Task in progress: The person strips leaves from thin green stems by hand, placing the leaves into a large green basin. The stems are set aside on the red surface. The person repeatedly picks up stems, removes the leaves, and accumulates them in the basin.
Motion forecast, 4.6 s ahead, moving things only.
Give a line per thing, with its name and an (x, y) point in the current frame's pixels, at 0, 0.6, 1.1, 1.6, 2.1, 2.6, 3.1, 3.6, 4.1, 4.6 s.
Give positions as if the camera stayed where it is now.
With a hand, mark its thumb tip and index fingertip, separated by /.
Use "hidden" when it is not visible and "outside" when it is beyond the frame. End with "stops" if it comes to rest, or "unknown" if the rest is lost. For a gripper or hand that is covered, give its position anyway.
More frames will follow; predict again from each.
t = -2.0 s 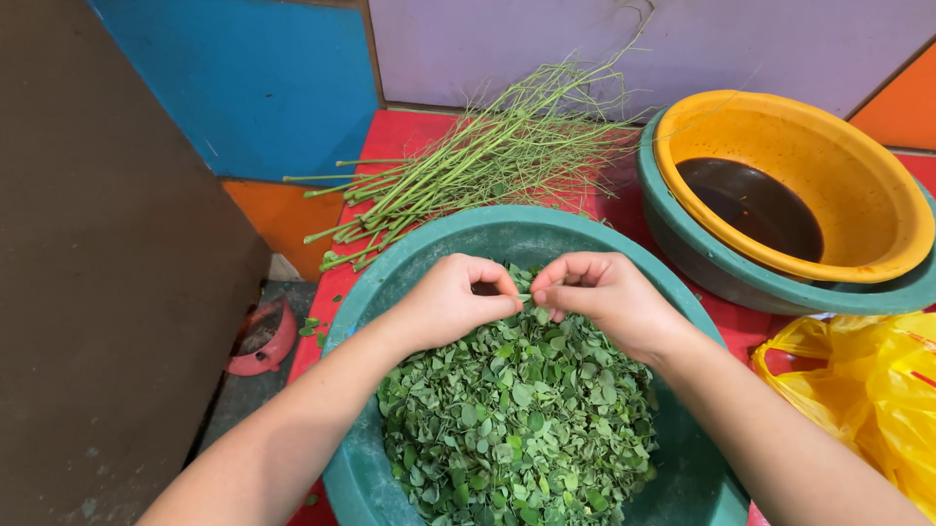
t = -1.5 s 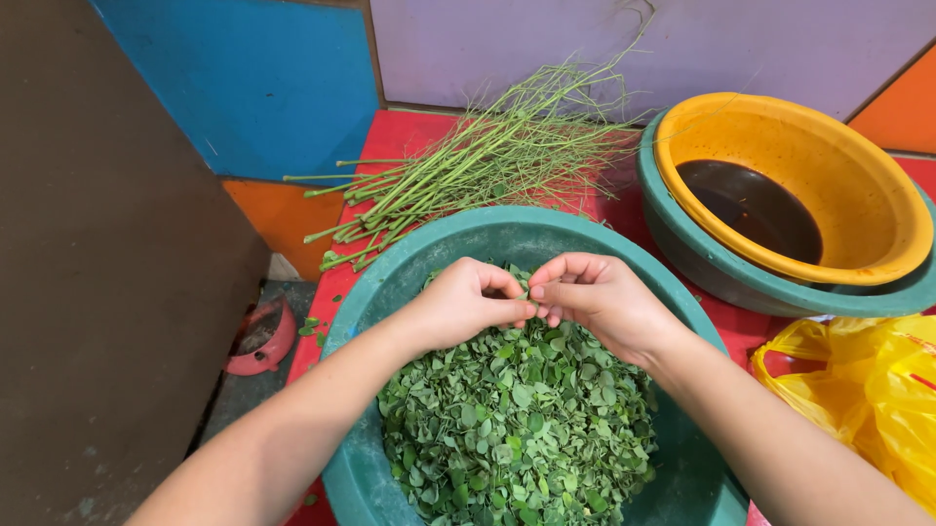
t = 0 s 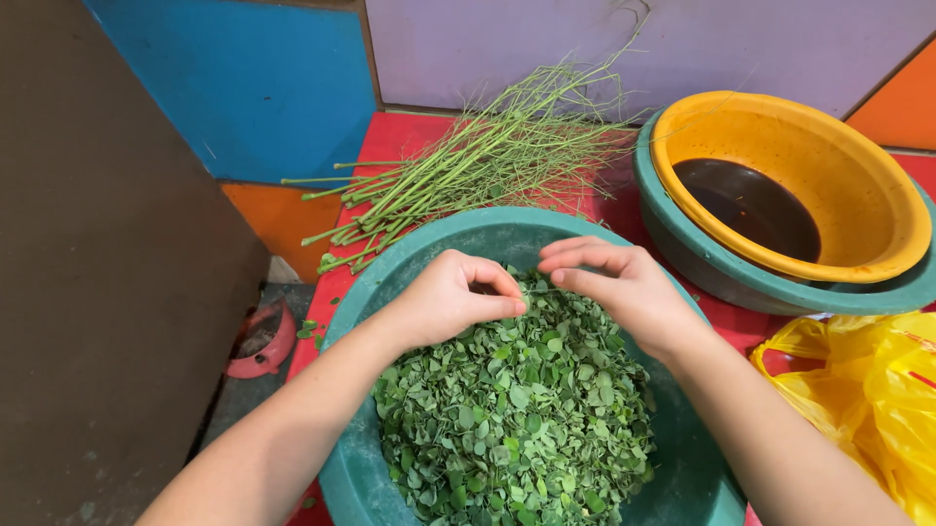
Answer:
small leafy green sprig: (525, 300) (533, 318) (530, 315) (528, 325) (525, 324) (529, 310) hidden hidden hidden hidden
left hand: (521, 309)/(522, 306) (522, 331)/(523, 324) (521, 326)/(526, 320) (522, 336)/(521, 332) (518, 335)/(516, 331) (511, 333)/(512, 332) (479, 300)/(488, 283) (562, 480)/(631, 402) (493, 387)/(537, 339) (471, 421)/(484, 310)
right hand: (565, 284)/(551, 275) (561, 274)/(559, 281) (543, 312)/(536, 313) (542, 323)/(532, 319) (534, 321)/(537, 323) (541, 302)/(538, 307) (551, 151)/(560, 118) (555, 260)/(557, 233) (557, 272)/(559, 244) (561, 265)/(558, 241)

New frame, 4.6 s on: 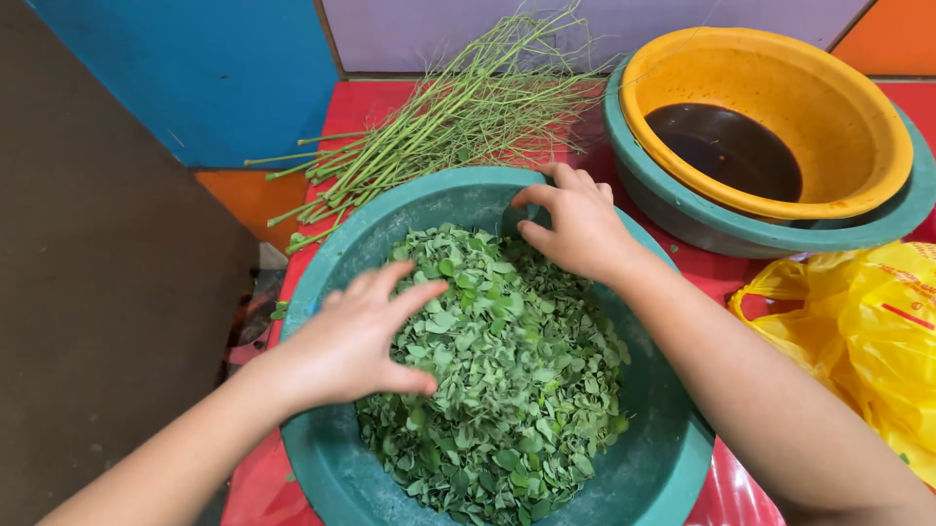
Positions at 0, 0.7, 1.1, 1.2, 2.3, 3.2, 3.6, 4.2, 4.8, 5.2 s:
pile of small green leaves: (490, 373) (495, 376) (487, 374) (487, 374) (470, 380) stops
left hand: (430, 396)/(442, 284) (450, 365)/(476, 270) (458, 342)/(465, 291) (457, 330)/(462, 289) (442, 295)/(462, 260) (428, 285)/(434, 270) (418, 271)/(423, 258) (419, 269)/(424, 255) (440, 262)/(462, 276) (460, 293)/(466, 295)
right hand: (524, 232)/(519, 208) (532, 228)/(519, 202) (557, 353)/(540, 351) (576, 431)/(554, 428) (511, 355)/(500, 255) (512, 302)/(494, 287) (448, 359)/(433, 340) (447, 383)/(425, 356) (476, 282)/(462, 274) (478, 273)/(473, 274)

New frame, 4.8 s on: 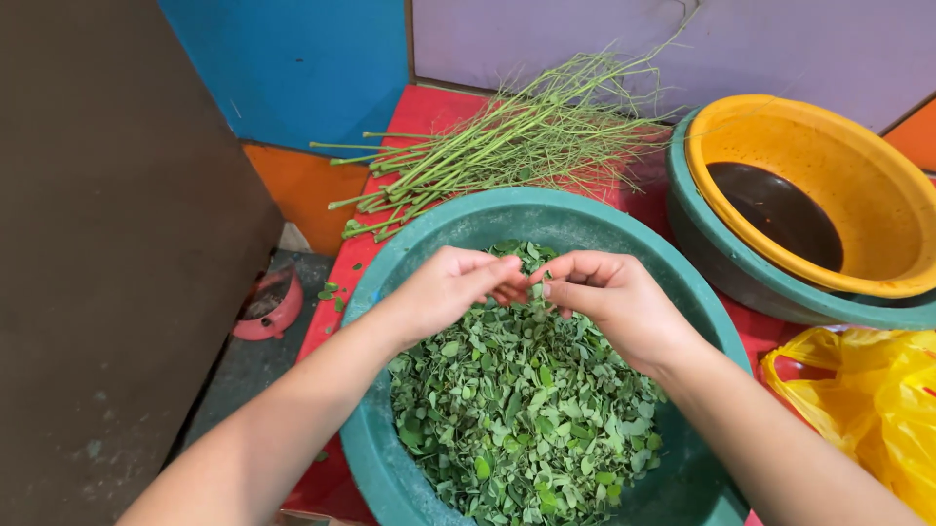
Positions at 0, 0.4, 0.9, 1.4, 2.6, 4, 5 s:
left hand: (510, 268)/(525, 285) (526, 300)/(527, 304) (512, 293)/(526, 285) (513, 283)/(525, 281) (521, 299)/(518, 299) (514, 300)/(509, 298) (528, 288)/(526, 289)
right hand: (546, 292)/(531, 283) (546, 284)/(539, 284) (552, 274)/(549, 280) (559, 269)/(552, 268) (539, 277)/(517, 254) (557, 288)/(545, 284) (542, 291)/(530, 281)

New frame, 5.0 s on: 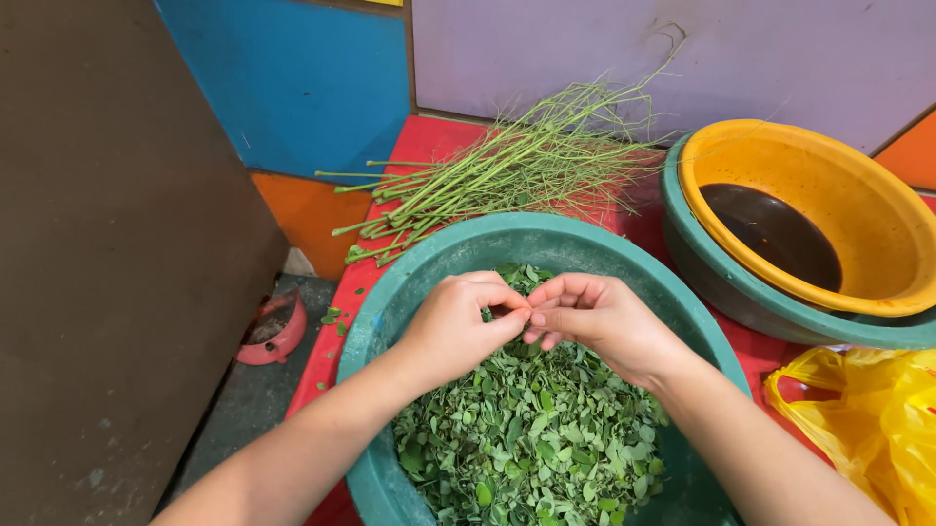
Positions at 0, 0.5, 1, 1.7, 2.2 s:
small leafy green sprig: (529, 310) (531, 305) (528, 294) (518, 283) hidden
left hand: (525, 315)/(523, 315) (511, 309)/(508, 305) (505, 300)/(503, 298) (504, 291)/(503, 286) (488, 295)/(487, 292)
right hand: (539, 317)/(527, 307) (556, 310)/(548, 307) (556, 301)/(546, 297) (538, 290)/(531, 284) (564, 173)/(558, 173)

